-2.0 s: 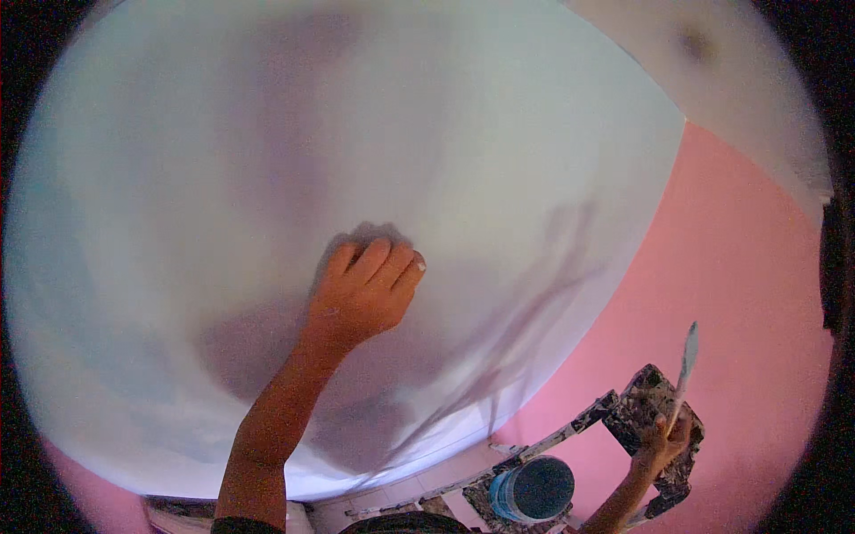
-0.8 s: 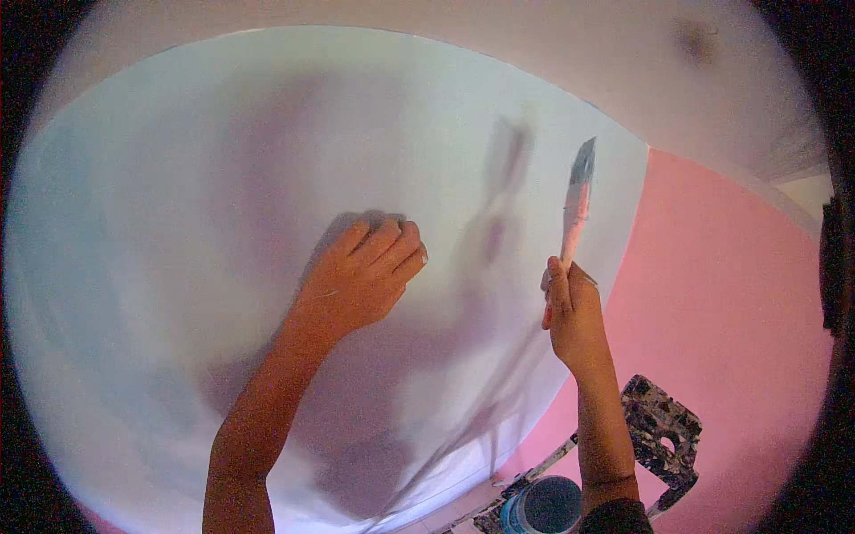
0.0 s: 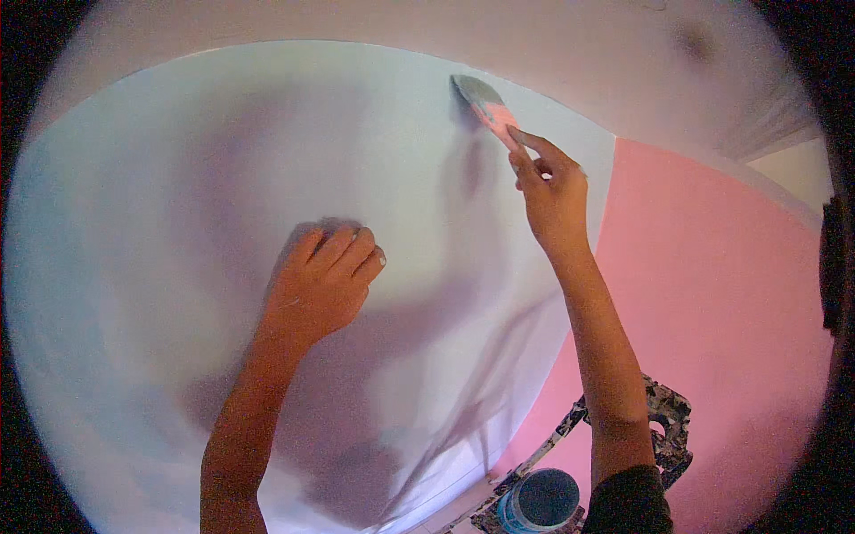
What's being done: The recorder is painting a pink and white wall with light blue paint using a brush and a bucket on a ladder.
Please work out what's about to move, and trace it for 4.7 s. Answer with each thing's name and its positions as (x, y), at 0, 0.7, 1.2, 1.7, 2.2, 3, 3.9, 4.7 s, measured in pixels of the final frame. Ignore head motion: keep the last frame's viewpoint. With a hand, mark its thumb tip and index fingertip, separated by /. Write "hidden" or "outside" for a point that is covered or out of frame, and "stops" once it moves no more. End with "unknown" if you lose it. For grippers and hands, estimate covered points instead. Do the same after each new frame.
pink-handled paintbrush: (501, 120) (488, 108) (452, 189) (438, 197) (433, 213) (406, 225) (332, 173) (294, 193)
left hand: (363, 273)/(369, 254) (360, 278)/(367, 258) (355, 284)/(358, 269) (331, 305)/(328, 296) (269, 331)/(262, 322) (275, 326)/(269, 318) (257, 301)/(250, 300) (249, 298)/(241, 299)
right hand: (518, 154)/(515, 134) (511, 144)/(507, 125) (499, 201)/(494, 186) (470, 210)/(462, 188) (468, 222)/(451, 207) (438, 234)/(419, 227) (379, 201)/(351, 190) (345, 224)/(331, 209)

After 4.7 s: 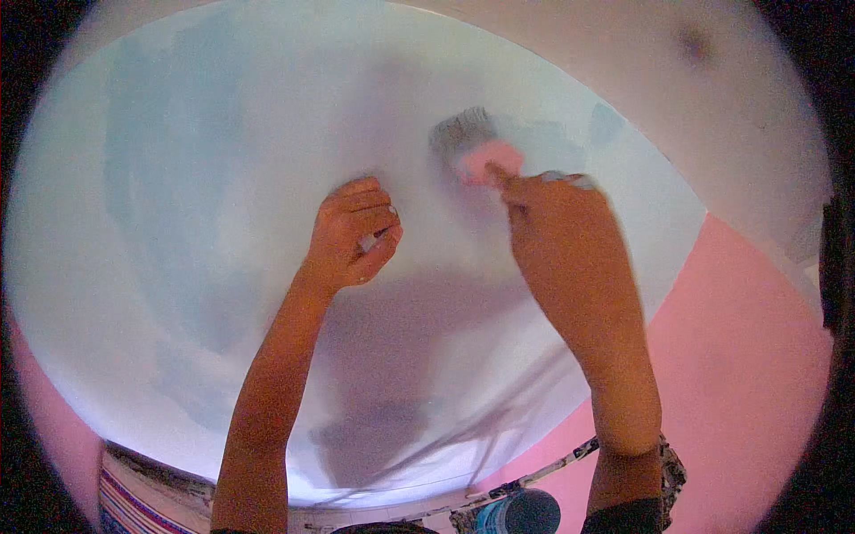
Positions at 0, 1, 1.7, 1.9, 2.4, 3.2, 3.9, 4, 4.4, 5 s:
pink-handled paintbrush: (489, 162) (508, 178) (504, 201) (506, 165) (589, 301) (646, 352) (646, 326) (650, 280) (627, 219) (626, 214)
left hand: (395, 229)/(387, 228) (391, 227)/(381, 228) (385, 230)/(378, 229) (390, 232)/(382, 229) (386, 231)/(377, 220) (388, 213)/(375, 221) (576, 279)/(577, 268) (574, 278)/(573, 267) stops
right hand: (524, 198)/(510, 184) (541, 206)/(522, 189) (524, 232)/(508, 198) (530, 229)/(518, 197) (608, 336)/(606, 308) (648, 372)/(650, 357) (652, 349)/(655, 329) (658, 309)/(658, 285) (646, 240)/(638, 219) (646, 231)/(633, 217)

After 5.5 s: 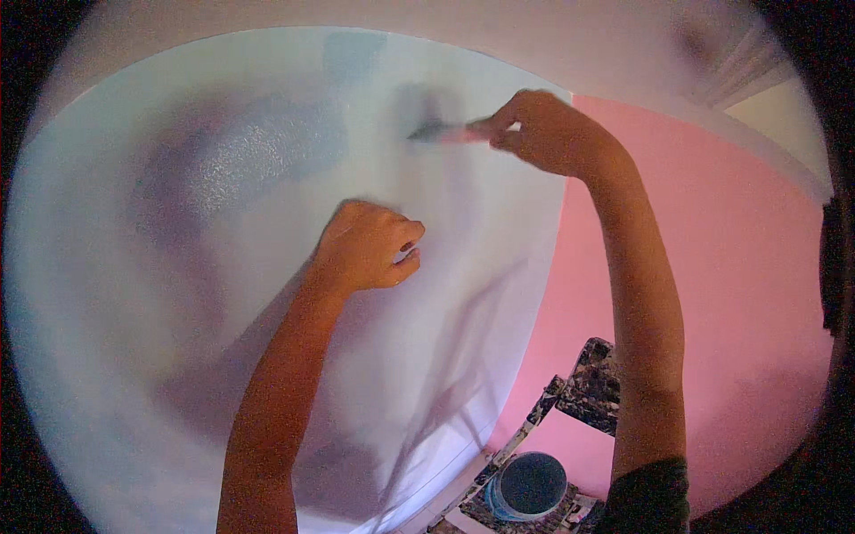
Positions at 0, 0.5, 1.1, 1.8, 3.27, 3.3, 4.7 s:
pink-handled paintbrush: (458, 133) (422, 113) (406, 135) (396, 137) (386, 73) stops
left hand: (409, 252)/(394, 245) (398, 258)/(384, 253) (383, 284)/(369, 270) stops
right hand: (491, 139)/(474, 135) (475, 135)/(436, 126) (457, 133)/(424, 117) (441, 138)/(427, 124) (449, 110)/(421, 103) (441, 113)/(413, 107) (432, 91)/(430, 85)

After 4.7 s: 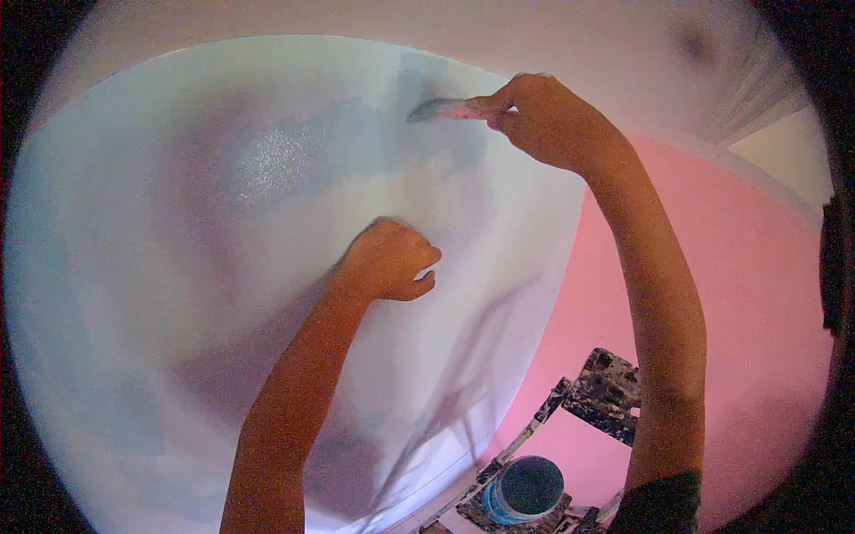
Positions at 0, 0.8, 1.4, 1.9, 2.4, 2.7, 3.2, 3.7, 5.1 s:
pink-handled paintbrush: (460, 109) (542, 225) (580, 276) (569, 278) (541, 225) (517, 191) (514, 182) (520, 179) (562, 260)
left hand: (424, 275)/(414, 263) (431, 274)/(416, 265) (417, 277)/(409, 270) (544, 435)/(537, 404) (535, 426)/(532, 418) (539, 429)/(536, 420) (540, 430)/(537, 422) (539, 428)/(536, 418) (536, 426)/(534, 416)
right hand: (495, 125)/(491, 119) (564, 230)/(554, 217) (594, 291)/(583, 301) (579, 292)/(573, 286) (554, 248)/(554, 230) (521, 219)/(520, 198) (524, 203)/(523, 181) (538, 192)/(531, 185) (578, 276)/(567, 258)

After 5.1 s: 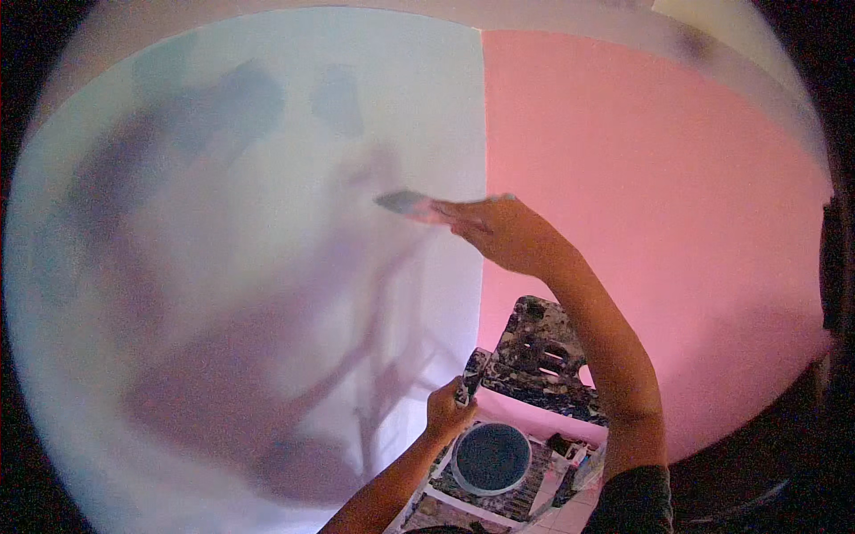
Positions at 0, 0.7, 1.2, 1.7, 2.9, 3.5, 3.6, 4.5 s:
pink-handled paintbrush: (427, 211) (491, 273) (498, 286) (451, 151) (436, 74) (464, 211) (477, 239) (564, 356)
right hand: (453, 227)/(436, 205) (506, 284)/(524, 280) (513, 296)/(531, 296) (466, 173)/(474, 191) (435, 110)/(444, 100) (504, 208)/(501, 202) (525, 242)/(525, 234) (602, 376)/(595, 363)

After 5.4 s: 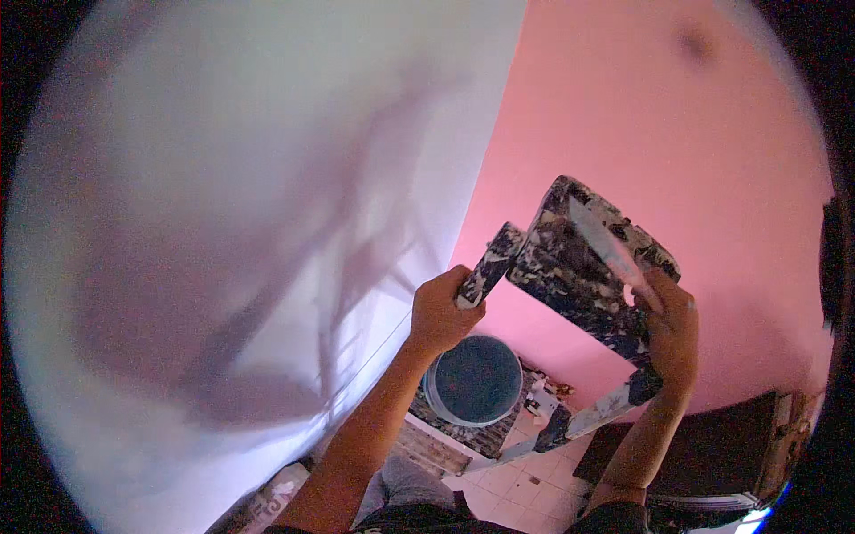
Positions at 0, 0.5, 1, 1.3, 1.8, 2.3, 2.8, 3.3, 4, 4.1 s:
pink-handled paintbrush: (616, 255) (625, 249) (618, 247) (622, 251) (636, 236) (635, 232) (634, 231) (637, 231) (545, 425) (549, 431)
left hand: (481, 300)/(470, 285) (482, 300)/(473, 282) (481, 297)/(468, 281) (481, 295)/(468, 281) (483, 288)/(470, 276) (485, 284)/(473, 271) (494, 282)/(477, 270) (489, 279)/(478, 267) (466, 282)/(469, 264) (428, 306)/(449, 289)
right hand: (651, 299)/(644, 281) (654, 294)/(646, 281) (645, 294)/(646, 280) (644, 295)/(647, 280) (650, 281)/(651, 263) (651, 286)/(649, 271) (653, 293)/(651, 276) (656, 285)/(655, 271) (539, 455)/(539, 451) (537, 461)/(545, 454)

